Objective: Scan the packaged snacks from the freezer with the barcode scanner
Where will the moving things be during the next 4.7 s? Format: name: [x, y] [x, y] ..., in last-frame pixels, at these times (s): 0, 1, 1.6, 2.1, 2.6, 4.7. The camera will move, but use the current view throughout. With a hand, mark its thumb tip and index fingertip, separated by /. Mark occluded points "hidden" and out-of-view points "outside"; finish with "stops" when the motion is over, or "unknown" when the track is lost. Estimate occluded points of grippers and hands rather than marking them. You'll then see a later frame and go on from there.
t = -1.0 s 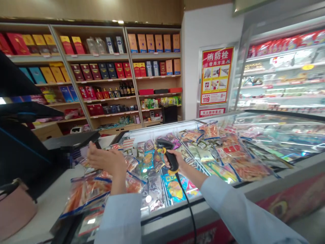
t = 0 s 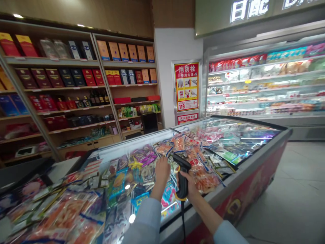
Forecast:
black and yellow barcode scanner: [182, 174] [182, 175] [181, 175] [173, 178] [143, 168] [97, 189]
small gold-edged snack packet: hidden [155, 166] [163, 164] [145, 161] [125, 166] [26, 207]
left hand: [167, 165]/[168, 158] [160, 168]/[158, 165] [163, 169]/[160, 165] [145, 165]/[145, 154] [124, 165]/[122, 164] [32, 205]/[26, 199]
right hand: [180, 171]/[179, 173] [178, 171]/[179, 173] [178, 172]/[180, 174] [167, 174]/[169, 177] [139, 169]/[140, 171] [92, 189]/[93, 194]

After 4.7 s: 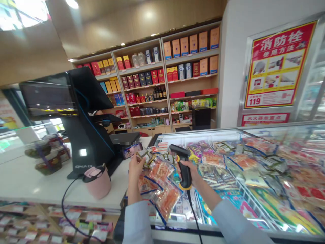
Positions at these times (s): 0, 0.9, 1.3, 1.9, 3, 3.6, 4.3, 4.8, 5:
black and yellow barcode scanner: [183, 163] [180, 170] [186, 162] [248, 162] [246, 170] [246, 170] [245, 172] [246, 173] [248, 174]
small gold-edged snack packet: [142, 157] [141, 158] [134, 150] [144, 159] hidden hidden hidden hidden hidden
clear bag of orange snack strips: [213, 160] [213, 160] [213, 160] [213, 160] [213, 155] [206, 158] [202, 151] stops
left hand: [144, 156]/[141, 152] [144, 159]/[131, 154] [141, 155]/[131, 151] [199, 158]/[201, 148] [211, 156]/[210, 150] [205, 158]/[199, 157] [200, 155]/[196, 151] stops
right hand: [180, 161]/[179, 166] [178, 166]/[174, 168] [184, 159]/[182, 163] [244, 160]/[237, 161] [242, 166]/[241, 171] [242, 164]/[239, 167] [240, 168]/[237, 171] stops

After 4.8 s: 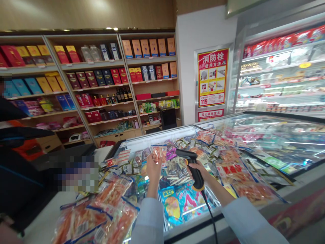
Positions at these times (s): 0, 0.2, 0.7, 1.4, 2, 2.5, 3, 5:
black and yellow barcode scanner: [193, 167] [194, 168] [180, 166] [132, 184] [131, 185] [132, 185] [158, 170] [213, 163]
clear bag of orange snack strips: [159, 154] [159, 155] [126, 158] [71, 202] [65, 209] [68, 208] hidden hidden
clear bag of orange snack strips: [195, 155] [195, 155] [195, 155] [195, 155] [195, 155] [195, 155] [195, 155] [177, 144]
left hand: [159, 158]/[155, 155] [160, 159]/[156, 155] [130, 162]/[123, 159] [77, 203]/[63, 198] [69, 212]/[61, 204] [71, 209]/[65, 202] unknown
right hand: [189, 164]/[188, 167] [189, 165]/[188, 167] [175, 167]/[174, 166] [129, 181]/[128, 184] [129, 183]/[126, 186] [130, 182]/[128, 188] [156, 166]/[154, 173] [210, 161]/[208, 161]

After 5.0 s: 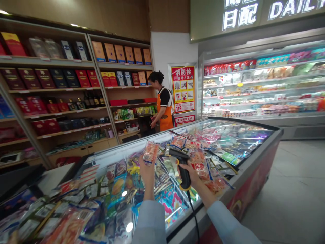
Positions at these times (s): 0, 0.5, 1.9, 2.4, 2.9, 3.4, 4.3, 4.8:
black and yellow barcode scanner: [182, 166] [173, 171] [109, 185] [99, 206] [100, 203] [138, 183] [202, 166] [204, 161]
clear bag of orange snack strips: [150, 152] [146, 152] [23, 209] [18, 234] [9, 243] [9, 242] [9, 238] [9, 238]
small gold-edged snack packet: hidden hidden hidden hidden hidden hidden [176, 164] [183, 166]
left hand: [153, 159]/[143, 154] [147, 159]/[140, 152] [6, 237]/outside outside outside unknown
right hand: [179, 164]/[178, 165] [169, 170]/[170, 170] [105, 186]/[103, 185] [95, 202]/[92, 204] [103, 190]/[92, 204] [135, 177]/[133, 178] [200, 164]/[198, 166] [201, 158]/[200, 162]

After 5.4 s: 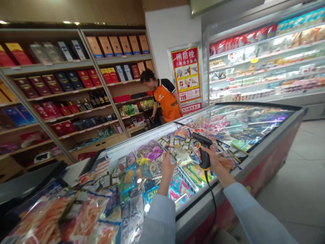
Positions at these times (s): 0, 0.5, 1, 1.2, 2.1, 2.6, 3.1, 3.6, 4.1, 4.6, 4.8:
black and yellow barcode scanner: [204, 149] [173, 149] [173, 155] [173, 155] [173, 157] [173, 157] [174, 155] [175, 154] [176, 151] [149, 155] [132, 163]
small gold-edged snack packet: [173, 156] [150, 151] [150, 150] [150, 149] [150, 150] [149, 151] [148, 150] [147, 150] [144, 150] [107, 153] [91, 167]
left hand: [176, 163]/[170, 149] [148, 158]/[144, 150] unknown
right hand: [199, 146]/[200, 149] [170, 149]/[171, 150] [168, 153]/[170, 156] [168, 154]/[170, 157] [167, 154]/[169, 156] [167, 155]/[169, 158] [168, 154]/[170, 156] [169, 152]/[171, 154] [172, 149]/[173, 150] [144, 154]/[144, 155] [127, 161]/[127, 162]

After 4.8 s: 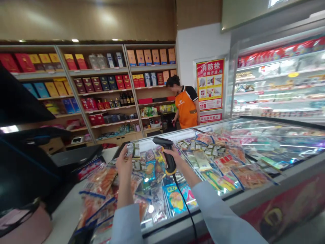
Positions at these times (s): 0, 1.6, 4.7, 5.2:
black and yellow barcode scanner: [167, 152] [165, 155] [233, 145] [185, 154]
small gold-edged snack packet: [133, 150] [126, 161] hidden hidden
orange snack bag with red label: [226, 161] [226, 161] [190, 153] [160, 151]
left hand: [131, 154]/[126, 145] [131, 161]/[130, 159] [191, 159]/[190, 157] [156, 152]/[157, 151]
right hand: [164, 150]/[162, 152] [162, 153]/[160, 155] [229, 142]/[228, 146] [182, 151]/[182, 154]

